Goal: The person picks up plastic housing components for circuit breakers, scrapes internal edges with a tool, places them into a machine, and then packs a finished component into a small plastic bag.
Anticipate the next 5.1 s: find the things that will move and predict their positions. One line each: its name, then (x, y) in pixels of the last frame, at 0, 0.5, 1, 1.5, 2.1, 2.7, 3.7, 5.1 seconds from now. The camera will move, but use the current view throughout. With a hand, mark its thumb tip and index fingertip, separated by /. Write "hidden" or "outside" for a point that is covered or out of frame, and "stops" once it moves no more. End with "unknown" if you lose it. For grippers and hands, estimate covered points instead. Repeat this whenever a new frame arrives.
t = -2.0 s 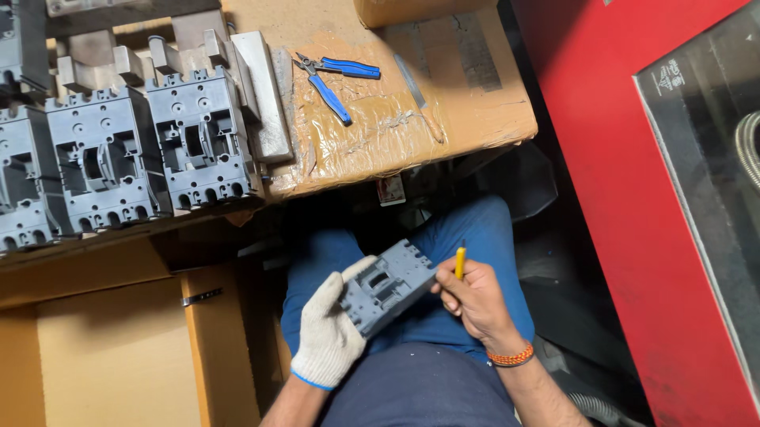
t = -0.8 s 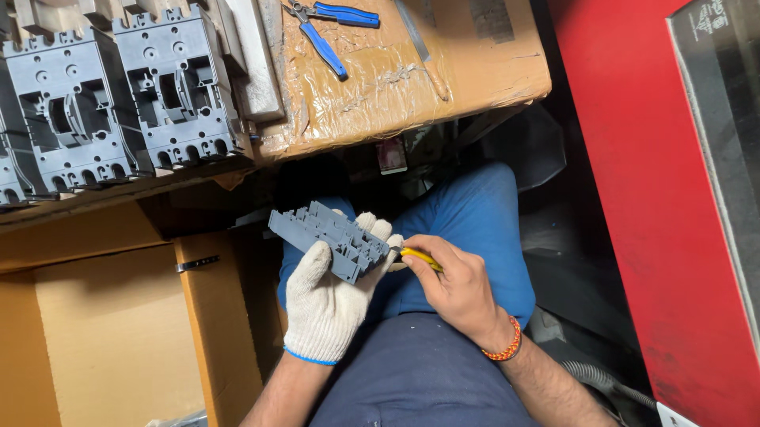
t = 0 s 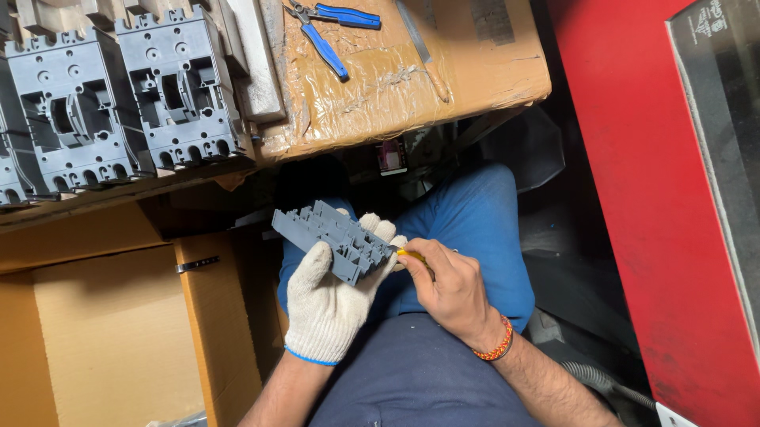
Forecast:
grey plastic breaker housing: (332, 241) (329, 241) (329, 239) (330, 237) (327, 236) (325, 234) (337, 235) (345, 221)
yellow utility knife: (416, 259) (420, 274) (412, 259) (411, 258) (393, 267) (389, 281) (406, 276) (415, 276)
left hand: (321, 243)/(345, 216) (323, 247)/(334, 214) (321, 240)/(337, 214) (322, 237)/(338, 213) (323, 238)/(334, 211) (317, 236)/(331, 212) (338, 238)/(347, 213) (361, 238)/(358, 197)
right hand: (404, 255)/(408, 248) (400, 273)/(402, 265) (400, 257)/(402, 247) (400, 256)/(405, 247) (392, 266)/(394, 261) (395, 288)/(397, 278) (387, 275)/(385, 269) (392, 274)/(395, 262)

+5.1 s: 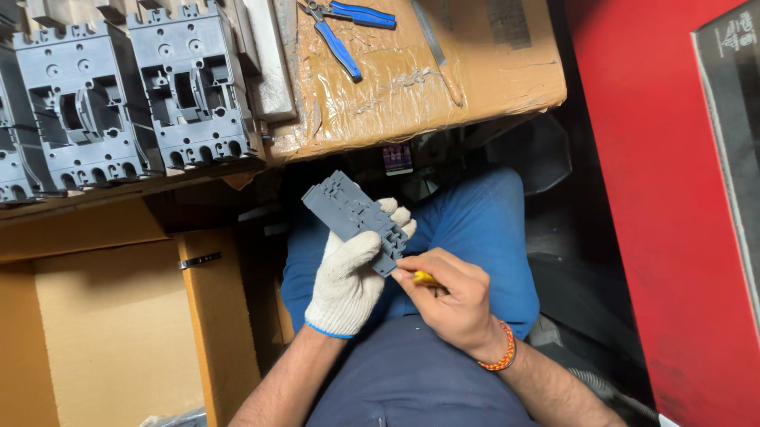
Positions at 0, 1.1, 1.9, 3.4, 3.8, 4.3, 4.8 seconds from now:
grey plastic breaker housing: (354, 221) (418, 300) (415, 304) (364, 312) (368, 317) (373, 320) (365, 303)
yellow utility knife: (424, 279) (432, 259) (470, 239) (397, 301) (390, 299) (400, 307) (402, 290)
left hand: (371, 238)/(367, 196) (419, 300)/(445, 271) (415, 309)/(443, 282) (363, 274)/(397, 267) (374, 276)/(394, 281) (383, 278)/(401, 274) (364, 267)/(394, 257)
right hand: (400, 275)/(404, 263) (442, 264)/(437, 240) (480, 241)/(472, 221) (417, 307)/(398, 294) (401, 305)/(393, 294) (405, 311)/(401, 301) (414, 297)/(413, 283)

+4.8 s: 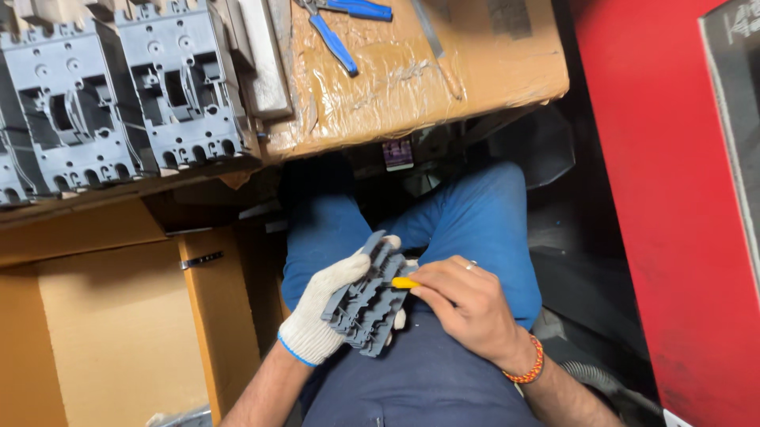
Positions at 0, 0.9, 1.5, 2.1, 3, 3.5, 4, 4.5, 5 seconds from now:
grey plastic breaker housing: (367, 297) (345, 264) (346, 281) (349, 267) (341, 239) (342, 231) (389, 240) (425, 256) (225, 103)
yellow utility knife: (405, 282) (386, 276) (394, 290) (387, 273) (515, 101) (484, 11) stops
left hand: (365, 259)/(396, 249) (340, 284)/(342, 258) (364, 297)/(361, 285) (339, 282)/(348, 268) (311, 193)/(363, 181) (312, 187)/(363, 173) (356, 196)/(370, 202) (423, 268)/(420, 204) (241, 102)/outside
right hand: (417, 289)/(416, 276) (401, 292)/(400, 276) (400, 297)/(401, 287) (404, 287)/(406, 273) (507, 120)/(524, 76) (491, 54)/(507, 20) (382, 278)/(387, 218) (424, 224)/(398, 210) (391, 198)/(389, 197)

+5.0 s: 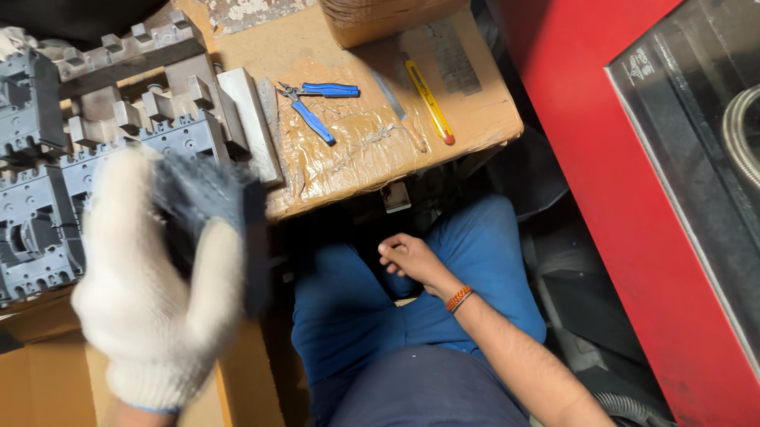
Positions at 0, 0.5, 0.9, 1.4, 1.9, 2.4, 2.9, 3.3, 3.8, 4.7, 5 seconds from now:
grey plastic breaker housing: (204, 219) (146, 40) (181, 36) (158, 54) (181, 70) (184, 64) (184, 75) (180, 71) (163, 56) stops
grey plastic breaker housing: (25, 104) (25, 104) (25, 104) hidden hidden hidden hidden hidden (7, 106) hidden hidden
left hand: (218, 214)/(153, 155) (130, 6)/(110, 5) (161, 19)/(149, 19) (161, 1)/(150, 1) outside/(169, 9) (191, 2)/(171, 23) (211, 6)/(177, 16) (171, 5)/(155, 15) outside (115, 111)/(71, 53) (113, 109)/(60, 40)

